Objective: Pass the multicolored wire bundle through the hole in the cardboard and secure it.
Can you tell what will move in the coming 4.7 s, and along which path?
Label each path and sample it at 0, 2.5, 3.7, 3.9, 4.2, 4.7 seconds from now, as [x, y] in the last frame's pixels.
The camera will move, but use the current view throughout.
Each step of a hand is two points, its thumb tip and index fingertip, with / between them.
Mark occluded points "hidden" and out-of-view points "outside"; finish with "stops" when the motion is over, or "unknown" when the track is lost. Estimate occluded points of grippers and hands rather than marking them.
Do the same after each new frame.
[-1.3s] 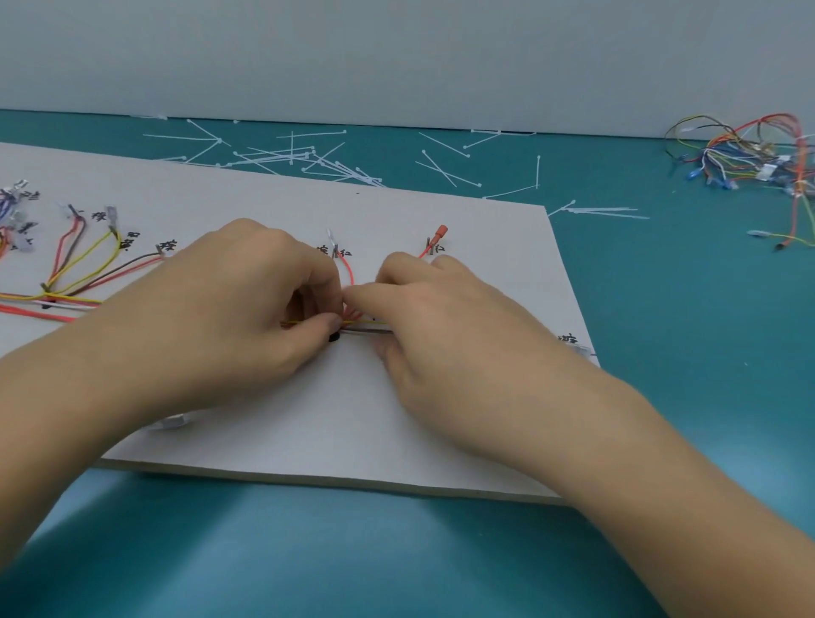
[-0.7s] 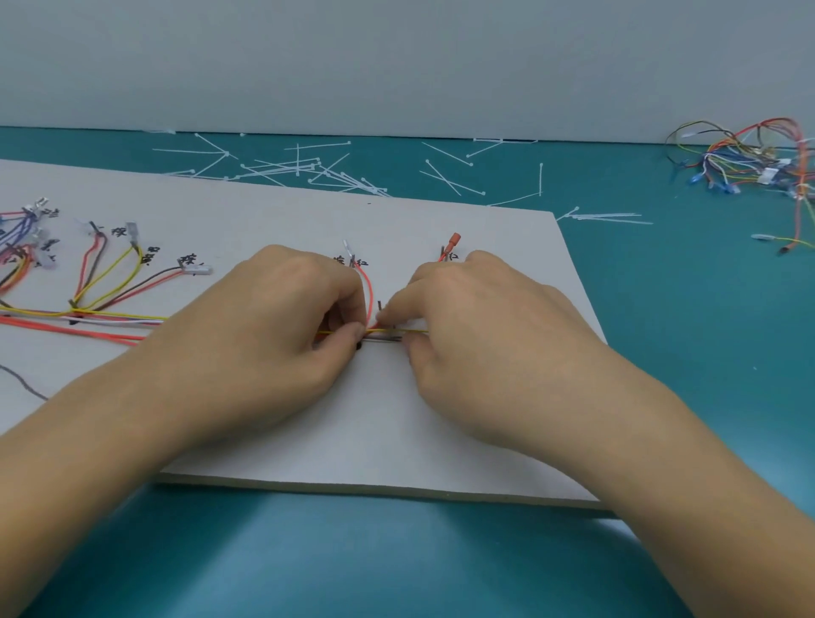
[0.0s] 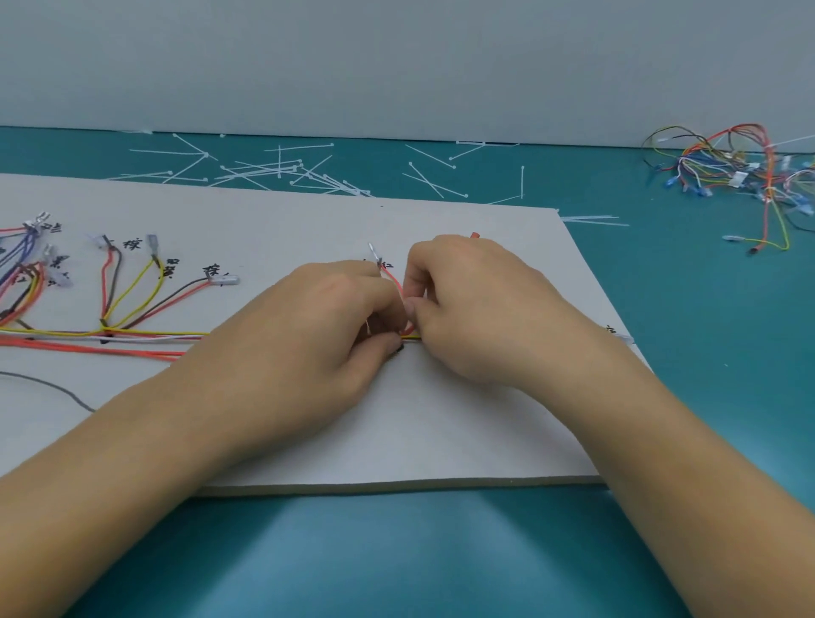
multicolored wire bundle: [121, 340] [358, 355] [422, 354] [239, 357] [427, 357] [417, 360]
left hand: [391, 337]/[399, 337] [88, 443]/[61, 410] [433, 485]/[413, 482] [433, 430]/[417, 439] [407, 364]/[396, 378] [398, 363]/[387, 374]
right hand: [408, 296]/[412, 301] [464, 316]/[453, 318] [452, 309]/[443, 314] [440, 288]/[441, 302] [460, 339]/[462, 357] [468, 415]/[458, 396]

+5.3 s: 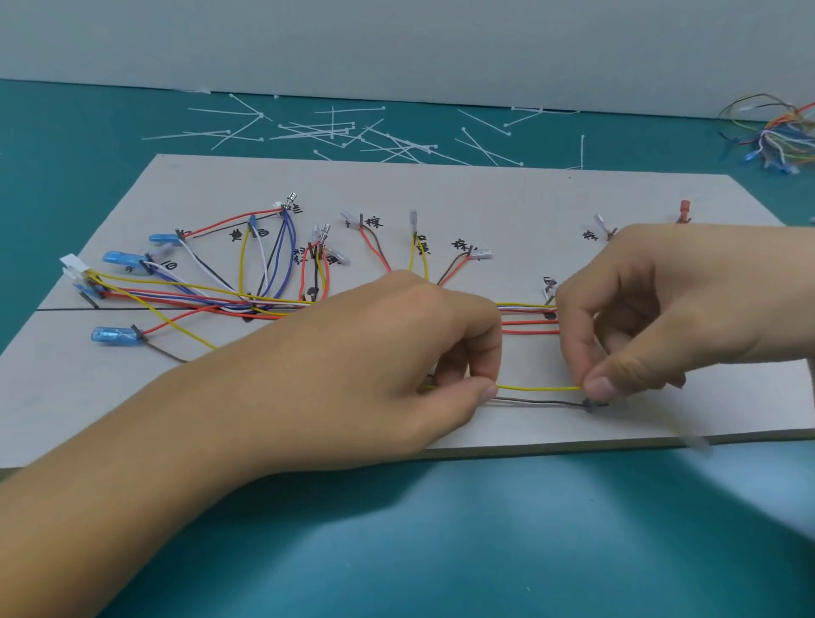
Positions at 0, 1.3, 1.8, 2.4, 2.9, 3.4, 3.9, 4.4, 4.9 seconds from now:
multicolored wire bundle: [306, 307] [391, 310] [408, 310] [472, 315] [457, 315] [454, 314] [412, 311] [405, 313] [400, 312]
left hand: [497, 382]/[481, 389] [119, 196]/[77, 216] [155, 223]/[124, 227] [259, 218]/[267, 207] [241, 344]/[261, 321] [251, 327]/[267, 316] [277, 328]/[301, 300] [167, 259]/[184, 263] [156, 294]/[180, 271]
right hand: [591, 395]/[573, 381] [409, 299]/[401, 307] [440, 287]/[438, 303] [511, 294]/[506, 310] [490, 278]/[490, 292] [487, 284]/[486, 300] [452, 310]/[445, 310] [436, 317]/[428, 313] [429, 322]/[417, 317]

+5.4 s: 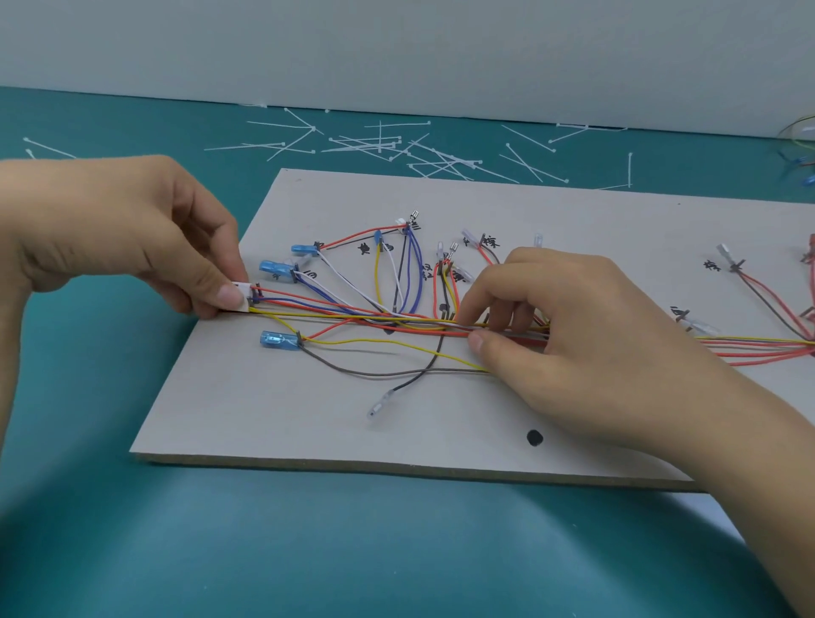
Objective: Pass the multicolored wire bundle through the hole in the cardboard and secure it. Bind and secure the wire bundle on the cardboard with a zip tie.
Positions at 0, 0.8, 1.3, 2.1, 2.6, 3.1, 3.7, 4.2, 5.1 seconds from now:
multicolored wire bundle: [448, 325] [443, 324] [500, 330] [468, 328] [469, 326] [502, 332] stops
white zip tie: hidden hidden hidden hidden hidden hidden [462, 162] [446, 167] [411, 299]
left hand: [228, 307]/[231, 286] [226, 298]/[263, 269] [381, 271]/[389, 266] [393, 297]/[398, 304] [383, 261]/[353, 248] [347, 225]/[323, 237] [344, 228]/[314, 245] [323, 139]/[331, 153] [427, 274]/[412, 294]
right hand: [478, 336]/[466, 334] [458, 372]/[471, 343] [520, 284]/[502, 297] [496, 313]/[490, 327] [494, 315]/[481, 328] [503, 169]/[481, 173] [500, 159]/[497, 156] [466, 182]/[462, 191] [435, 246]/[430, 223]

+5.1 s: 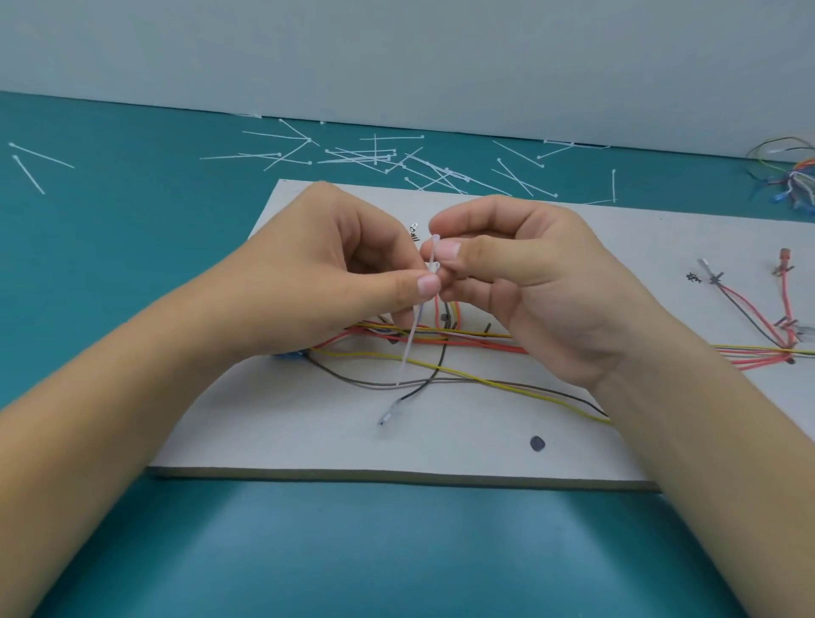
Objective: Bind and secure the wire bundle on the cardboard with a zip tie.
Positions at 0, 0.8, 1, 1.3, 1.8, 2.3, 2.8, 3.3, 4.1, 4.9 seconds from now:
multicolored wire bundle: [490, 340] [490, 340] [486, 339] [488, 340] [442, 335] [428, 335] [440, 335] [427, 337] [414, 337] [412, 340]
white zip tie: [418, 310] [432, 284] [443, 262] [441, 261] [405, 268] [400, 285] [405, 278] [395, 287] [385, 303] [382, 302]
left hand: [434, 285]/[419, 305] [387, 294]/[379, 297] [377, 366]/[379, 323] [380, 343]/[380, 312] [388, 334]/[390, 307] [391, 335]/[403, 308] [380, 333]/[389, 323] [384, 331]/[390, 312] [363, 327]/[374, 334] [371, 356]/[373, 340]
right hand: [440, 259]/[436, 237] [450, 251]/[449, 245] [462, 234]/[460, 223] [459, 227]/[458, 218] [422, 230]/[416, 224] [406, 247]/[399, 244] [418, 245]/[411, 236] [408, 259]/[403, 251] [401, 276]/[385, 271] [399, 279]/[383, 275]

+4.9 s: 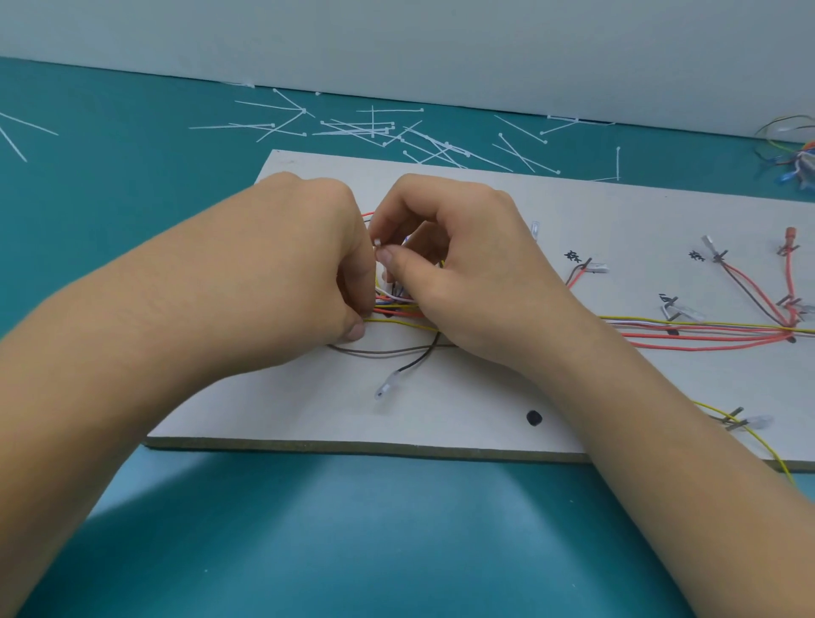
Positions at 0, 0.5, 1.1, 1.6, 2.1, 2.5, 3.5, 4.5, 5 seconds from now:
multicolored wire bundle: [407, 311] [408, 312] [424, 310] [432, 310] stops
white zip tie: [377, 274] [387, 277] [386, 296] [386, 288] [387, 287] [387, 287] [391, 288] [391, 283] [384, 287]
left hand: [366, 329]/[368, 312] [342, 309]/[368, 289] [372, 283]/[397, 264] [374, 271]/[376, 240] [373, 278]/[387, 234] [378, 274]/[390, 224] [375, 280]/[390, 245] [384, 275]/[390, 240] [385, 282]/[396, 248]
right hand: [395, 251]/[379, 246] [408, 257]/[382, 251] [413, 255]/[396, 251] [410, 263]/[402, 262] [406, 269]/[401, 261] [401, 272]/[386, 266] [406, 278]/[405, 284] [410, 264]/[404, 271] [406, 253]/[400, 268]

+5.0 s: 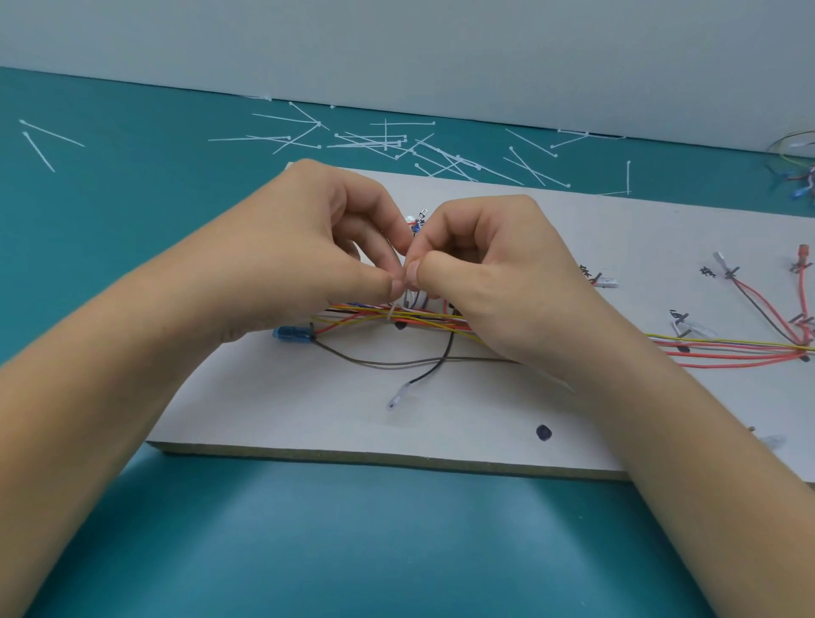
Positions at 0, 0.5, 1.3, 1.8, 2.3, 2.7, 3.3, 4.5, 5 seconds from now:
multicolored wire bundle: [446, 322] [444, 322] [442, 323] [437, 322] [531, 330] [523, 327] stops
white zip tie: [397, 301] [411, 281] [411, 284] [414, 279] [421, 284] [421, 284] [421, 284] hidden hidden
white zip tie: hidden hidden hidden hidden hidden [460, 162] [491, 143] [445, 256] [444, 255]
left hand: [397, 294]/[409, 262] [395, 300]/[412, 270] [394, 302]/[413, 245] [398, 301]/[413, 251] [394, 303]/[439, 256] [392, 308]/[444, 254] [393, 303]/[440, 252] [447, 257]/[451, 289] [453, 253]/[448, 291]
right hand: [418, 267]/[412, 281] [428, 231]/[425, 238] [405, 232]/[442, 268] [410, 229]/[445, 268] [498, 178]/[485, 171] [476, 168]/[479, 163] [521, 152]/[527, 154] [544, 264]/[520, 248] [507, 269]/[512, 256]

